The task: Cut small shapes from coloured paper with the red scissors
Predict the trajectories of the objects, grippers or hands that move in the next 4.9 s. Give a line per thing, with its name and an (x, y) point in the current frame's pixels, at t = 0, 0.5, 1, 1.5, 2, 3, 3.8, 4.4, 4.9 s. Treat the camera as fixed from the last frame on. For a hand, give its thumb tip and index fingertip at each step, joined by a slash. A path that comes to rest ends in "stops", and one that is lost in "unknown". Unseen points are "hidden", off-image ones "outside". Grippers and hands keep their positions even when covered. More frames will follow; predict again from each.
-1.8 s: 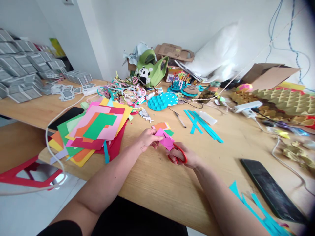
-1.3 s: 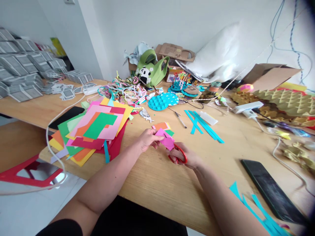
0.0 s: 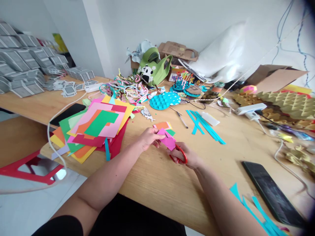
red-handled scissors: (177, 147) (177, 148) (177, 148) (177, 148) (176, 148) (177, 148) (175, 145) (174, 144) (171, 146)
small bright pink paper piece: (167, 140) (167, 140) (167, 140) (167, 141) (167, 141) (167, 141) (163, 132) (164, 127) (162, 128)
left hand: (166, 137)/(166, 137) (166, 137)/(166, 137) (166, 137)/(166, 137) (167, 138)/(166, 138) (166, 139)/(166, 138) (168, 137)/(166, 138) (164, 134)/(164, 132) (163, 131)/(162, 127) (164, 131)/(161, 128)
right hand: (168, 153)/(174, 157) (169, 153)/(173, 156) (169, 154)/(174, 157) (168, 154)/(173, 155) (168, 155)/(172, 156) (168, 154)/(173, 156) (166, 148)/(174, 153) (165, 146)/(172, 154) (161, 147)/(169, 155)

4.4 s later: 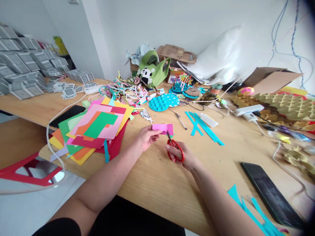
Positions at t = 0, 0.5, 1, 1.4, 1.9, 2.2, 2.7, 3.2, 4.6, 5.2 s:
right hand: (164, 147)/(171, 155) (160, 149)/(168, 156) (165, 143)/(163, 153) (165, 142)/(164, 153) (170, 139)/(164, 153) (171, 139)/(164, 153) (169, 141)/(164, 153) stops

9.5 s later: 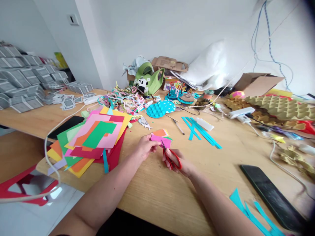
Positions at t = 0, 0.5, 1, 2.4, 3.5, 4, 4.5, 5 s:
left hand: (162, 143)/(159, 141) (163, 143)/(159, 141) (162, 143)/(159, 141) (160, 139)/(157, 137) (166, 142)/(162, 143) (165, 143)/(164, 143) (165, 145)/(163, 146) (165, 144)/(162, 147)

